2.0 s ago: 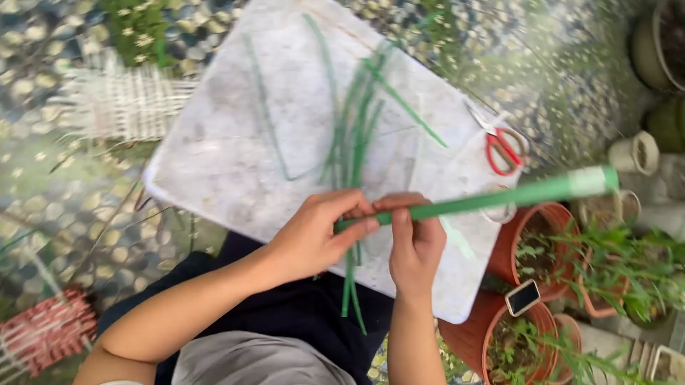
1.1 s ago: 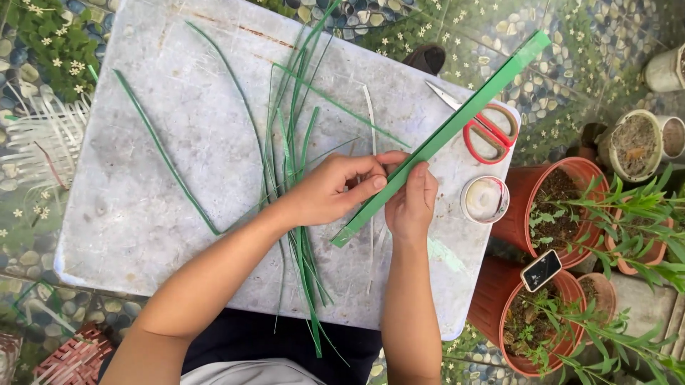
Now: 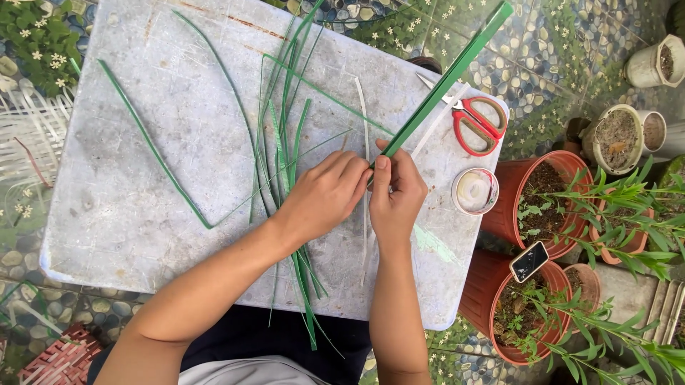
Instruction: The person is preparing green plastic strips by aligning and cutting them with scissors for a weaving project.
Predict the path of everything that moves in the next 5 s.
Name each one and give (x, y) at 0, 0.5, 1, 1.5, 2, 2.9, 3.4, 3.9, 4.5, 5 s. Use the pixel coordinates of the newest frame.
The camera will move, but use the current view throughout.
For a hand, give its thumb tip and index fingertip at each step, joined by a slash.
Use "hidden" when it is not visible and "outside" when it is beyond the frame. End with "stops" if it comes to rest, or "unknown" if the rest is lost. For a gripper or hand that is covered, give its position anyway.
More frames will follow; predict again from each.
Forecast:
folded bundle of wide green plastic strap: (423, 112) (421, 118) (414, 119) (424, 115) (451, 137) (484, 161) (490, 154) (467, 122) (471, 119) (389, 105)
left hand: (366, 170)/(359, 181) (366, 169)/(358, 178) (366, 172)/(355, 182) (364, 163)/(366, 174) (354, 150)/(378, 165) (380, 183)/(384, 168) (380, 197)/(387, 185) (372, 236)/(370, 210) (384, 203)/(379, 182) (365, 169)/(368, 161)
right hand: (390, 157)/(382, 144) (395, 164)/(370, 148) (391, 165)/(365, 153) (391, 157)/(375, 149) (425, 157)/(415, 151) (455, 169)/(457, 144) (456, 169)/(452, 149) (427, 165)/(414, 144) (434, 162)/(418, 141) (492, 134)/(490, 117)

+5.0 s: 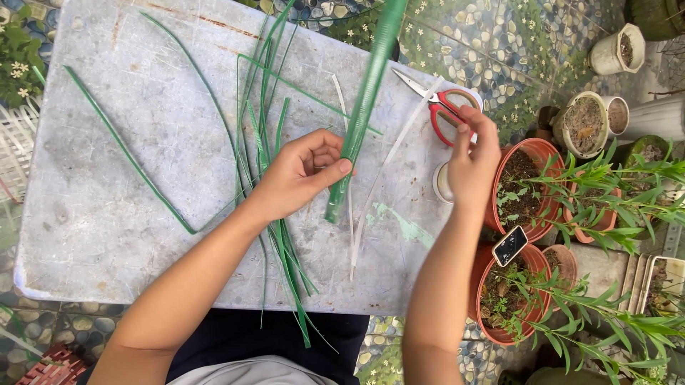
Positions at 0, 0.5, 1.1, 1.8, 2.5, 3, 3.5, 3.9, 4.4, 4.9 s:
folded bundle of wide green plastic strap: (366, 102) (231, 111) (276, 143) (369, 167) (326, 118) (332, 127) (344, 146) (339, 146) (349, 155) (371, 181)
red-handled scissors: (441, 106) (446, 107) (415, 150) (466, 113) (363, 177) (370, 170) (365, 156) (366, 160) (385, 168) (449, 174)
left hand: (346, 165)/(349, 157) (315, 128)/(323, 115) (328, 143)/(329, 124) (354, 198)/(364, 150) (312, 123)/(336, 148) (320, 132)/(322, 172) (337, 149)/(335, 177) (334, 149)/(329, 172) (342, 155)/(339, 180) (368, 187)/(352, 212)
right hand: (467, 125)/(463, 109) (460, 141)/(473, 126) (402, 150)/(389, 124) (440, 115)/(434, 112) (441, 207)/(347, 204) (441, 202)/(349, 194) (409, 154)/(354, 173) (401, 152)/(363, 177) (434, 163)/(377, 178) (472, 169)/(427, 151)

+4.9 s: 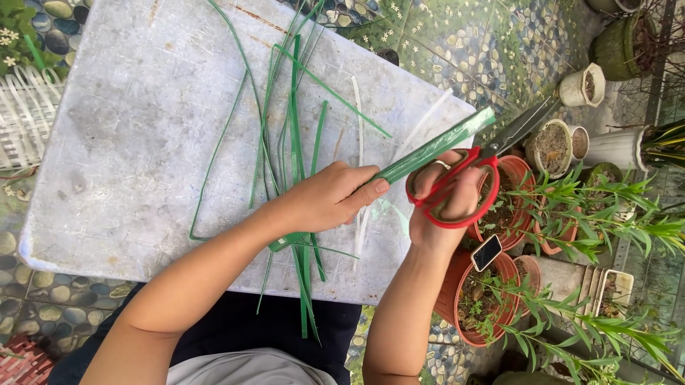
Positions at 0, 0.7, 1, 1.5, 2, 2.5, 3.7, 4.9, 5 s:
folded bundle of wide green plastic strap: (387, 176) (386, 179) (381, 173) (383, 190) (387, 170) (381, 167) (383, 197) (375, 195) (373, 186)
red-handled scissors: (474, 169) (454, 162) (457, 168) (467, 176) (469, 181) (469, 177) (468, 158) (463, 169) (466, 168)
left hand: (386, 181)/(366, 205) (378, 181)/(370, 190) (370, 167)/(364, 183) (376, 172)/(371, 197) (374, 157)/(376, 172) (368, 148)/(367, 169) (371, 160)/(358, 176) (380, 193)/(387, 178) (373, 189)/(383, 182)
right hand: (479, 171)/(438, 153) (424, 154)/(407, 152) (429, 152)/(432, 157) (430, 164)/(449, 156) (431, 166)/(437, 169) (428, 156)/(442, 161) (424, 150)/(412, 152) (416, 157)/(427, 157) (421, 152)/(434, 157)

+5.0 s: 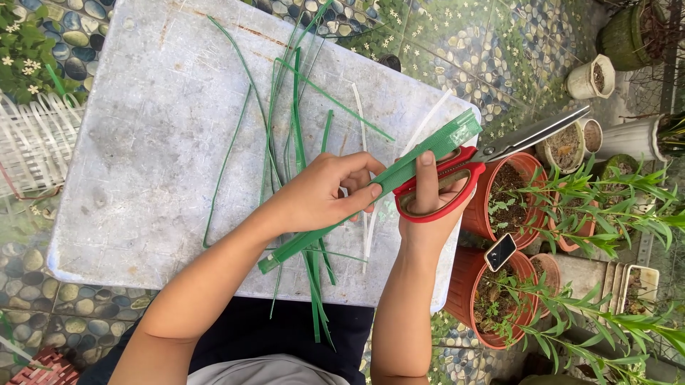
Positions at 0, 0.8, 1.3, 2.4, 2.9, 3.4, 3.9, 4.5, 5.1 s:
folded bundle of wide green plastic strap: (377, 188) (243, 104) (354, 106) (334, 188) (337, 190) (359, 196) (379, 197) (368, 193) (372, 210)
red-handled scissors: (467, 166) (391, 193) (495, 185) (367, 253) (372, 250) (404, 233) (425, 229) (571, 257) (442, 203)
left hand: (377, 190)/(387, 184) (231, 81)/(238, 82) (244, 103)/(164, 53) (330, 199)/(348, 193) (333, 197)/(349, 198) (362, 205)/(359, 201) (382, 211)/(368, 206) (382, 201)/(358, 211) (378, 213)/(363, 216)
right hand: (422, 153)/(435, 157) (355, 209)/(354, 192) (454, 170)/(451, 168) (413, 285)/(328, 268) (421, 279)/(331, 268) (453, 265)/(360, 248) (467, 249)/(388, 250) (611, 277)/(529, 262) (403, 200)/(402, 193)

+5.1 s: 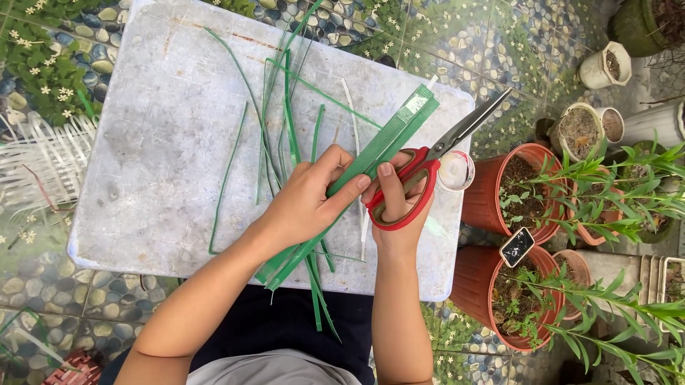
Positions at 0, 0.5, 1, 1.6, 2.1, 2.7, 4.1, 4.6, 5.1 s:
folded bundle of wide green plastic strap: (355, 176) (353, 170) (353, 163) (355, 173) (353, 174) (343, 191) (382, 138) (374, 207) (331, 290)
red-handled scissors: (423, 166) (417, 186) (390, 199) (403, 173) (404, 171) (454, 166) (312, 296) (284, 296) (278, 235)
left hand: (359, 177)/(346, 182) (360, 162)/(344, 174) (363, 159)/(342, 166) (364, 174)/(348, 176) (361, 175)/(345, 180) (348, 182)/(334, 192) (373, 161)/(340, 175) (364, 225)/(364, 225) (366, 345)/(344, 307)
right hand: (384, 164)/(384, 160) (430, 199)/(369, 210) (426, 208)/(359, 223) (442, 177)/(370, 194) (444, 177)/(370, 192) (503, 173)/(422, 169) (327, 302)/(308, 337) (316, 292)/(272, 327) (306, 257)/(270, 286)

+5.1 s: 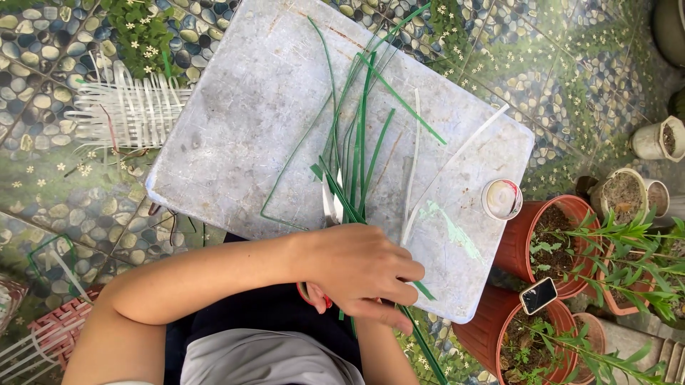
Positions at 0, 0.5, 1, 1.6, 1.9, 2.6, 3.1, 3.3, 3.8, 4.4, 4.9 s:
folded bundle of wide green plastic strap: (380, 273) (362, 277) (368, 270) (347, 264) (341, 262) (319, 235) (350, 191) (329, 228) (335, 230) (331, 231) (310, 239)
red-handled scissors: (333, 214) (340, 218) (338, 198) (341, 194) (341, 194) (374, 195) (378, 204) (377, 205) (369, 202) (359, 196) (363, 201)
left hand: (409, 331)/(387, 293) (378, 354)/(369, 312) (376, 323)/(360, 286) (358, 320)/(340, 285) (351, 318)/(334, 284) (337, 257)/(337, 222) (362, 184)/(361, 157) (368, 153)/(362, 172) (358, 150)/(348, 175) (346, 149)/(341, 174) (344, 147)/(340, 174)
right hand: (356, 239)/(312, 261) (378, 203)/(353, 220) (356, 199)/(330, 222) (347, 185)/(322, 213) (343, 191)/(323, 221) (385, 192)/(350, 207) (377, 208)/(350, 222) (380, 213)/(351, 222) (368, 214)/(352, 227) (357, 203)/(333, 229) (377, 208)/(344, 223)

